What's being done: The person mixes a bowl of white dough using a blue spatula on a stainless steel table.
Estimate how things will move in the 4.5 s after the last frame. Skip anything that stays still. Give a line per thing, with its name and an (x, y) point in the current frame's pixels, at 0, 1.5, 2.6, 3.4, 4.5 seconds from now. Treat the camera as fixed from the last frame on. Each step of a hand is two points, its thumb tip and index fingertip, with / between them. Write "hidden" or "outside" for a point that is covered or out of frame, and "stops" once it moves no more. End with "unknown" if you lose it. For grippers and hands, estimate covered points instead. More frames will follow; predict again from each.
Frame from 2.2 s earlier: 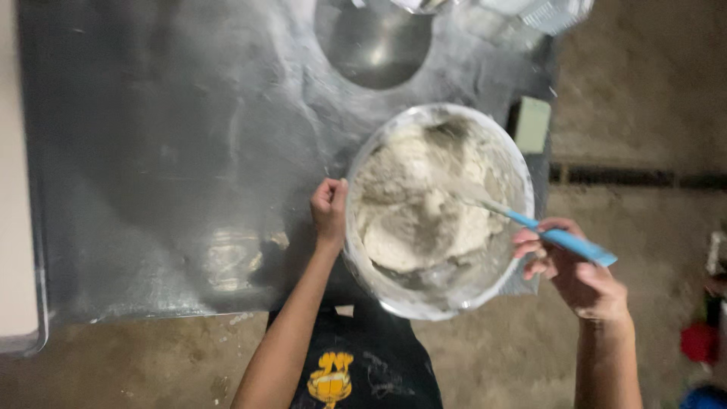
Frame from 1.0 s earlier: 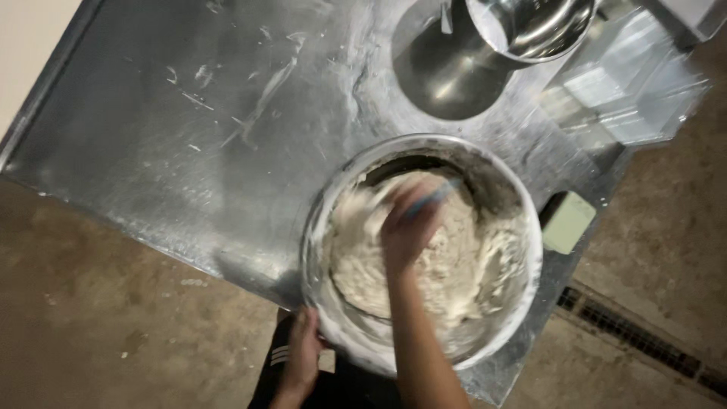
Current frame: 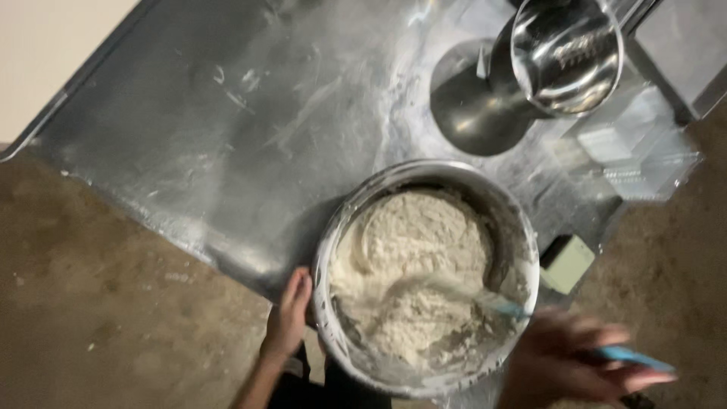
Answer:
blue spatula: (523, 312) (449, 261) (513, 238) (525, 327) (406, 204)
metal mixing bowl of white dough: (426, 278) (423, 268) (420, 274) (415, 264) (413, 262)
left hand: (304, 281)/(314, 273) (312, 296)/(320, 293) (312, 249)/(307, 239) (310, 235)/(310, 253) (295, 242)/(304, 242)
right hand: (569, 360)/(542, 346) (508, 272)/(471, 274) (548, 247)/(518, 245) (594, 354)/(545, 334) (420, 210)/(414, 203)

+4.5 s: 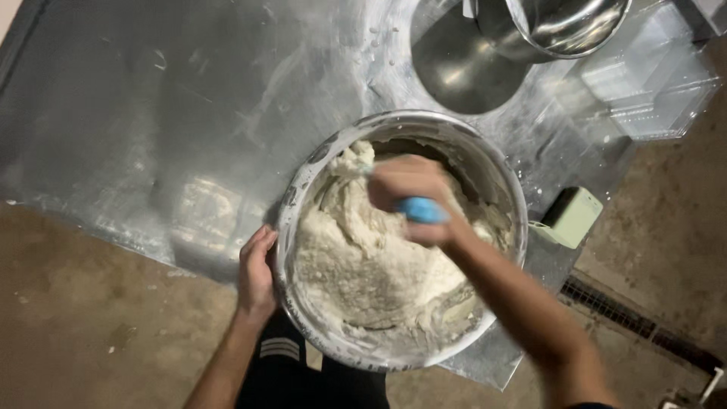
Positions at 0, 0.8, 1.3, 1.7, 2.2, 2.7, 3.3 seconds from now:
blue spatula: (386, 187) (494, 259) (503, 347) (538, 275) (498, 356) (552, 237) (494, 327)
metal mixing bowl of white dough: (401, 241) (392, 249) (395, 252) (394, 255) (404, 254) stops
left hand: (270, 236)/(280, 233) (256, 273)/(274, 263) (251, 293)/(275, 278) (265, 295)/(274, 295) (260, 303)/(284, 290) (277, 279)/(291, 277) (289, 237)/(298, 236)
right hand: (403, 195)/(396, 185) (592, 284)/(535, 273) (580, 358)/(547, 332) (626, 297)/(572, 292) (568, 377)/(528, 365) (666, 278)/(615, 261) (539, 371)/(512, 364)

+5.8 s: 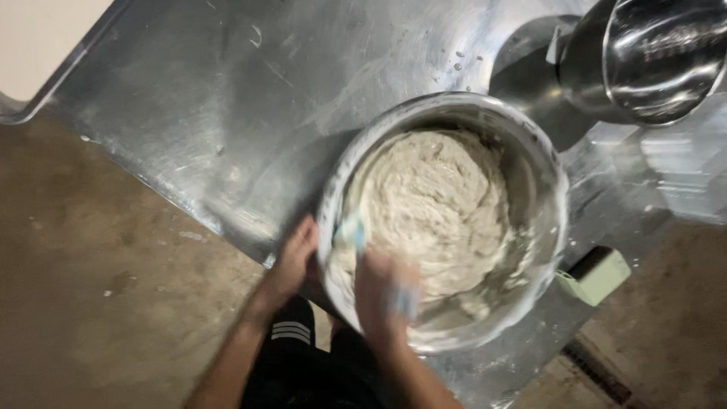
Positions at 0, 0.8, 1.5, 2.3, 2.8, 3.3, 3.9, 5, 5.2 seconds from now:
blue spatula: (373, 264) (523, 165) (592, 273) (458, 288) (484, 297) (538, 277) (563, 194) (552, 188) (538, 362)
metal mixing bowl of white dough: (443, 223) (451, 224) (442, 238) (446, 236) (442, 242) (442, 240) (428, 227) (426, 233) (424, 261)
left hand: (316, 224)/(318, 214) (324, 279)/(328, 264) (313, 257)/(310, 245) (311, 258)/(315, 244) (314, 258)/(326, 246) (317, 246)/(315, 237) (290, 220)/(306, 211) (377, 98)/(377, 137) (301, 178)/(323, 196)
right hand: (384, 257)/(387, 265) (607, 187)/(550, 184) (695, 328)/(655, 291) (546, 315)/(499, 309) (570, 283)/(528, 274) (600, 256)/(611, 254) (632, 224)/(583, 211) (608, 206)/(559, 201) outside/(562, 372)

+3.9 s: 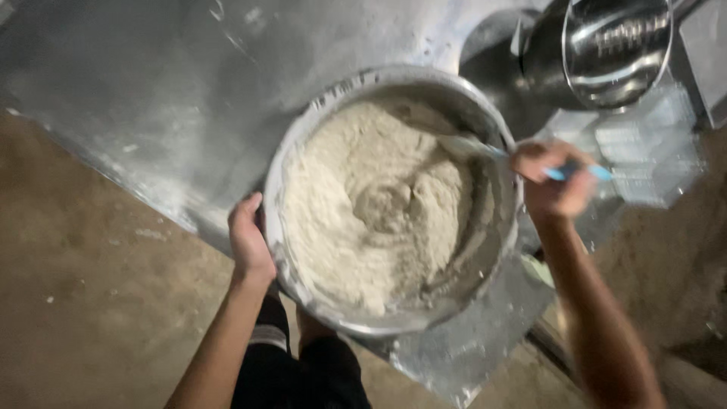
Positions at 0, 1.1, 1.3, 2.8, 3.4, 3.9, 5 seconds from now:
blue spatula: (517, 160) (506, 154) (501, 328) (458, 335) (478, 332) (439, 318) (397, 318)
metal mixing bowl of white dough: (393, 201) (391, 206) (390, 235) (415, 255) (421, 257) (424, 253) (421, 251)
left hand: (253, 196)/(270, 188) (338, 70)/(340, 111) (263, 154)/(287, 173) (293, 228)/(305, 235) (308, 225)/(318, 240) (313, 222)/(324, 234) (309, 219)/(322, 232)
right hand: (577, 183)/(535, 176) (555, 166)/(514, 167) (568, 370)/(523, 335) (469, 312)/(457, 313) (495, 342)/(491, 330) (448, 327)/(456, 338) (407, 329)/(410, 331)

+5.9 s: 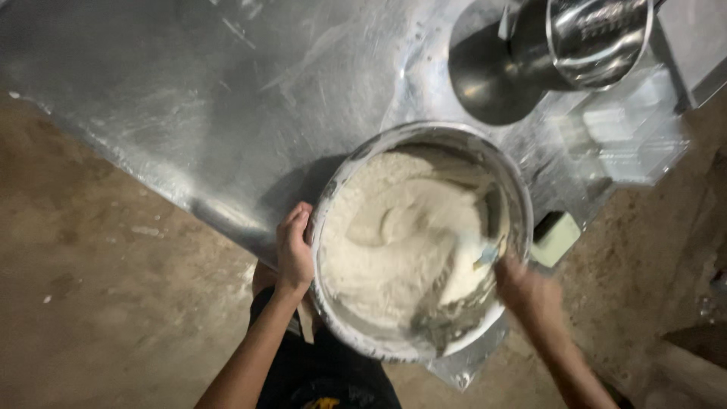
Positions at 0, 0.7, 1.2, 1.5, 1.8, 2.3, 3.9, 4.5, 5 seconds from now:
blue spatula: (491, 257) (494, 250) (435, 295) (423, 301) (423, 279) (473, 306) (506, 308) (517, 261) (483, 334)
metal mixing bowl of white dough: (421, 241) (424, 235) (429, 234) (430, 236) (430, 230) (420, 229) (425, 218) (427, 228) (426, 229)
left hand: (302, 209)/(313, 223) (303, 210)/(315, 224) (310, 205)/(312, 224) (312, 196)/(314, 222) (309, 190)/(313, 205) (305, 195)/(317, 175) (317, 186)/(326, 163) (318, 193)/(336, 175) (325, 203)/(339, 183)
right hand: (484, 278)/(484, 287) (461, 285)/(458, 292) (474, 268)/(472, 279) (461, 267)/(465, 281) (440, 282)/(443, 300) (479, 305)/(475, 318) (503, 311)/(498, 316) (541, 284)/(552, 282) (482, 338)/(485, 345)

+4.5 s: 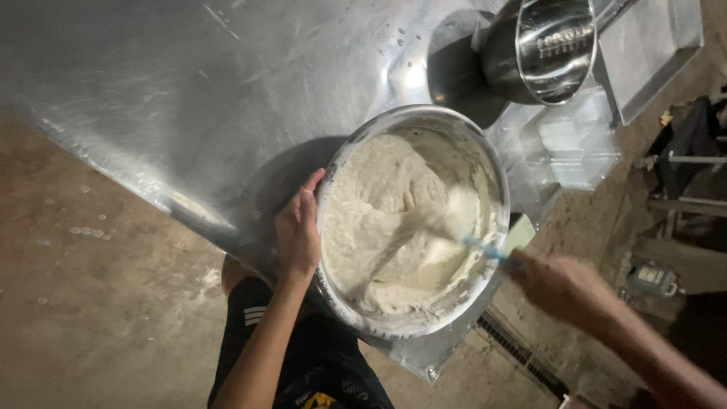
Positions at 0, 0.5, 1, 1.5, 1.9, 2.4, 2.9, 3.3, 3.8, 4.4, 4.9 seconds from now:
blue spatula: (491, 251) (460, 321) (483, 270) (441, 352) (457, 295) (378, 266) (388, 290) (428, 302) (534, 254) (414, 139) (454, 296)
metal mixing bowl of white dough: (412, 222) (411, 222) (409, 234) (413, 230) (415, 228) (415, 234) (412, 226) (397, 222) (393, 217) (396, 224) (392, 205)
left hand: (306, 189)/(320, 171) (312, 199)/(322, 179) (316, 201)/(331, 185) (312, 203)/(318, 197) (305, 206)/(315, 198) (309, 217)/(316, 188) (299, 201)/(309, 177) (299, 156)/(308, 143) (265, 190)/(274, 179) (270, 219)/(278, 210) (278, 171)/(289, 162)
right hand: (513, 272)/(521, 269) (459, 325)/(462, 332) (504, 290)/(504, 308) (456, 354)/(449, 365) (461, 296)/(463, 319) (384, 277)/(375, 296) (403, 298)/(408, 306) (446, 344)/(437, 312) (595, 274)/(573, 258) (423, 135)/(439, 120) (478, 303)/(458, 309)

